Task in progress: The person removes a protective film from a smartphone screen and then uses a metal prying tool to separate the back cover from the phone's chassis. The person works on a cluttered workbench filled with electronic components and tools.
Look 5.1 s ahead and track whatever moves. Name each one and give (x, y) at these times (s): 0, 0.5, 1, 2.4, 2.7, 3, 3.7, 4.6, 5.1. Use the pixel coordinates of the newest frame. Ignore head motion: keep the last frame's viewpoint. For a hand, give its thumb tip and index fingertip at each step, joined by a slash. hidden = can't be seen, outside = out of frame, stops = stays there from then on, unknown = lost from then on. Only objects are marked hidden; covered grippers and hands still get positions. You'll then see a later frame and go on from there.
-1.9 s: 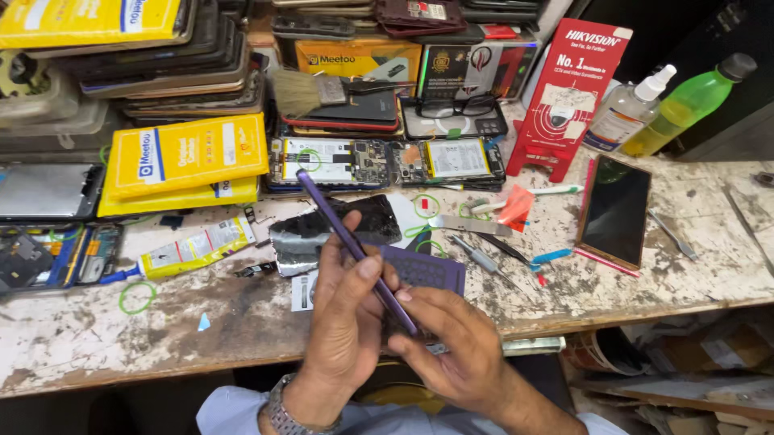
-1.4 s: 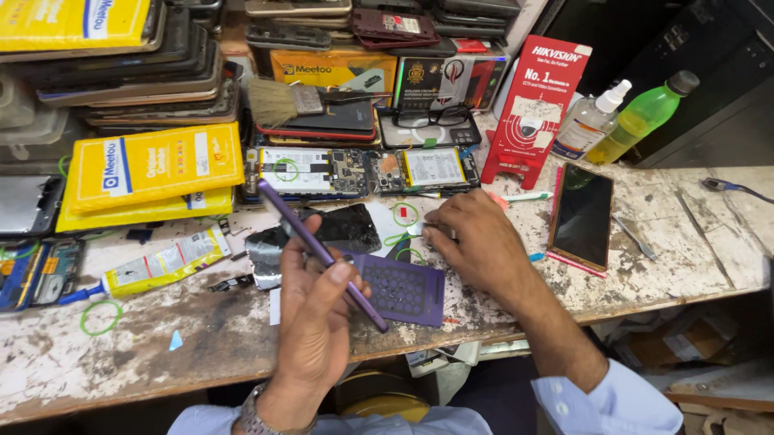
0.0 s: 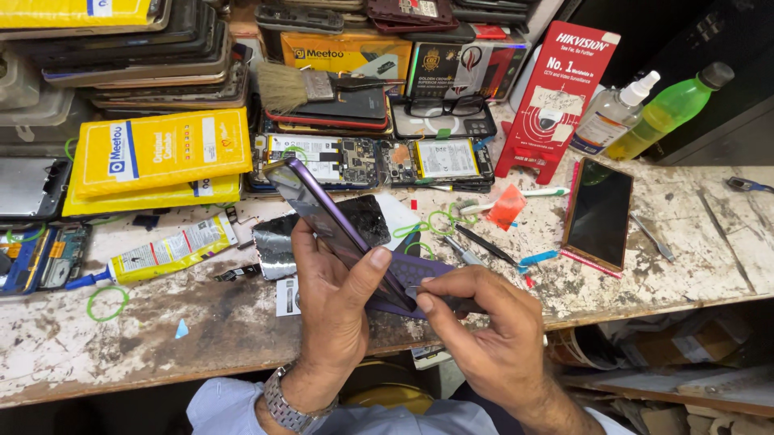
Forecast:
purple smartphone with printed screen film: (343, 234) (336, 234) (335, 233) (386, 213) (386, 215) (378, 214) (373, 217) (367, 223) (402, 247)
flat metal prying tool: (415, 291) (410, 289) (408, 289) (477, 228) stops
small SIM card tray: hidden hidden hidden hidden hidden hidden (406, 279) (410, 281) (390, 305)
left hand: (381, 253)/(332, 205) (383, 256)/(322, 206) (378, 256)/(327, 206) (426, 252)/(349, 186) (421, 249)/(357, 186) (412, 243)/(338, 175) (401, 236)/(346, 183) (306, 198)/(355, 191) (383, 178)/(426, 193)
right hand: (426, 301)/(432, 287) (418, 300)/(428, 291) (415, 299)/(420, 290) (408, 286)/(410, 275) (409, 284)/(405, 274) (409, 280)/(409, 269) (412, 277)/(408, 269) (417, 281)/(415, 271) (398, 303)/(400, 287)

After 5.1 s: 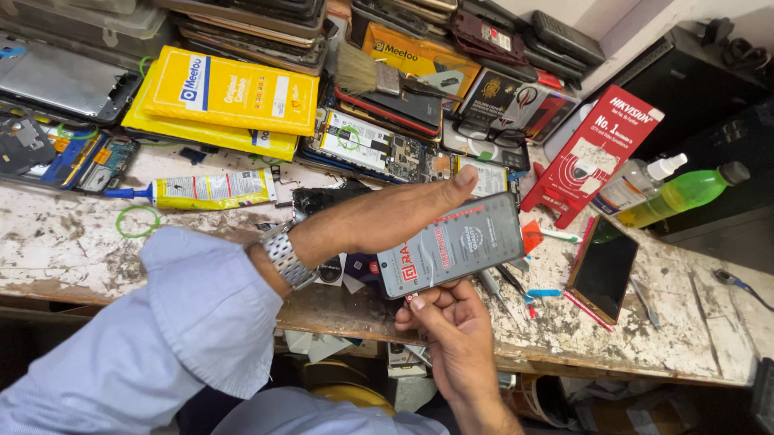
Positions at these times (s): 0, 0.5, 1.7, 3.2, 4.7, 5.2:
purple smartphone with printed screen film: (450, 245) (457, 242) (446, 232) (413, 216) (352, 215) (352, 215)
small SIM card tray: (411, 298) (419, 293) (430, 287) (413, 280) (454, 268) (463, 278)
left hand: (467, 177)/(477, 203) (458, 174)/(472, 213) (448, 166)/(454, 198) (434, 201)/(408, 168) (313, 399)/(326, 382) (194, 348)/(203, 328)
right hand: (420, 298)/(423, 284) (423, 293)/(429, 277) (435, 288)/(459, 258) (419, 278)/(425, 271) (463, 273)/(474, 268) (468, 278)/(481, 272)

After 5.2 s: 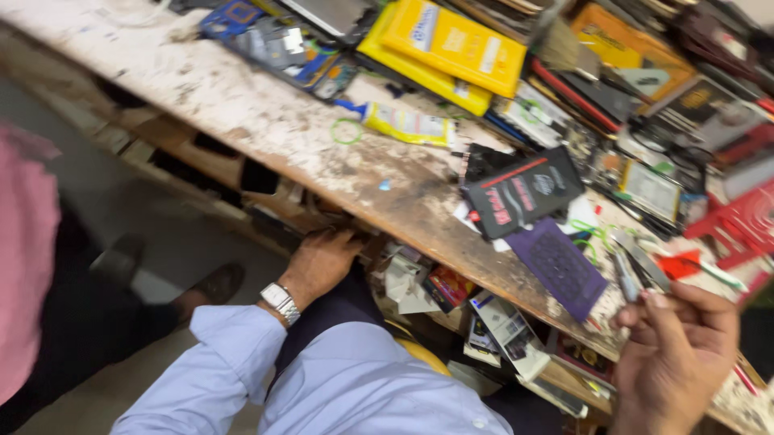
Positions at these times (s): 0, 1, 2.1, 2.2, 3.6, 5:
purple smartphone with printed screen film: (525, 192) (525, 192) (525, 192) (525, 192) (525, 192) (563, 199)
small SIM card tray: (647, 295) (625, 312) (609, 310) (607, 310) (600, 304) (578, 266)
left hand: (350, 254)/(360, 242) (372, 242)/(369, 228) (602, 300)/(600, 292) (602, 298)/(597, 284) (601, 272)/(599, 240) (634, 235)/(623, 135)
right hand: (655, 297)/(674, 297) (633, 317)/(645, 309) (618, 321)/(637, 313) (613, 322)/(632, 317) (616, 313)/(631, 309) (585, 269)/(605, 276)

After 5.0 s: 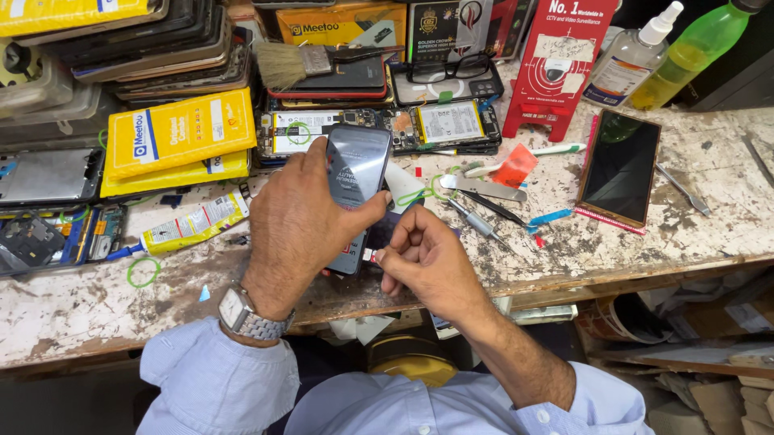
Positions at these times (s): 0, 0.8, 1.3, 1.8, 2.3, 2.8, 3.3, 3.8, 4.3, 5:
purple smartphone with printed screen film: (352, 197) (350, 195) (350, 190) (354, 196) (355, 190) (378, 151) (304, 80) (299, 90) (315, 97) (318, 99)
left hand: (384, 203)/(316, 139) (383, 192)/(320, 145) (377, 188)/(312, 135) (382, 196)/(317, 142) (373, 231)/(341, 131) (387, 201)/(345, 47) (256, 93)/(295, 72) (234, 90)/(279, 75) (252, 92)/(299, 85) (255, 89)/(304, 88)
right hand: (377, 253)/(397, 245) (376, 253)/(379, 233) (366, 258)/(364, 221) (369, 264)/(367, 217) (418, 230)/(440, 154) (404, 209)/(442, 121) (320, 162)/(343, 97) (333, 174)/(335, 120) (324, 177)/(339, 113) (325, 177)/(337, 112)

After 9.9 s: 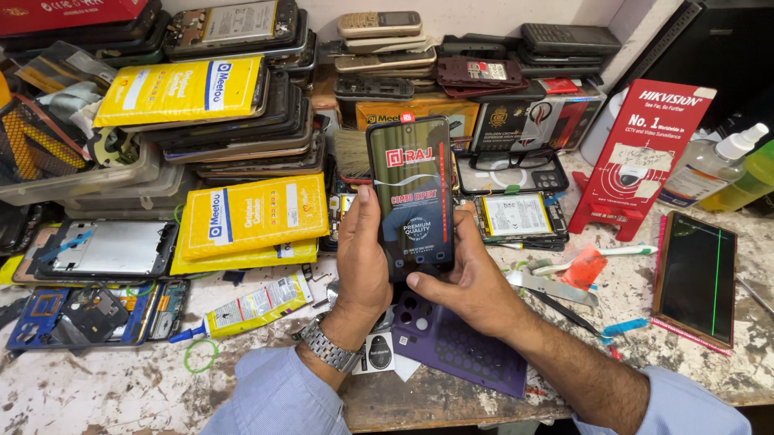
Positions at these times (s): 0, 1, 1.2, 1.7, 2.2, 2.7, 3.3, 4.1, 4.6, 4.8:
purple smartphone with printed screen film: (411, 198) (406, 196) (406, 197) (406, 199) (407, 198) (407, 198) (405, 197) (404, 200) (435, 216) (445, 221)
left hand: (360, 190)/(398, 177) (357, 190)/(393, 172) (355, 190)/(394, 175) (357, 191)/(391, 178) (357, 191)/(393, 180) (357, 193)/(393, 181) (355, 193)/(391, 181) (356, 199)/(393, 190) (388, 206)/(428, 206) (398, 208)/(437, 209)
right hand: (414, 279)/(426, 221) (626, 200)/(559, 172) (479, 207)/(456, 202) (456, 220)/(432, 221) (456, 220)/(432, 223) (455, 220)/(433, 228) (440, 232)/(430, 217) (416, 271)/(427, 212) (473, 212)/(465, 192) (482, 207)/(471, 196)

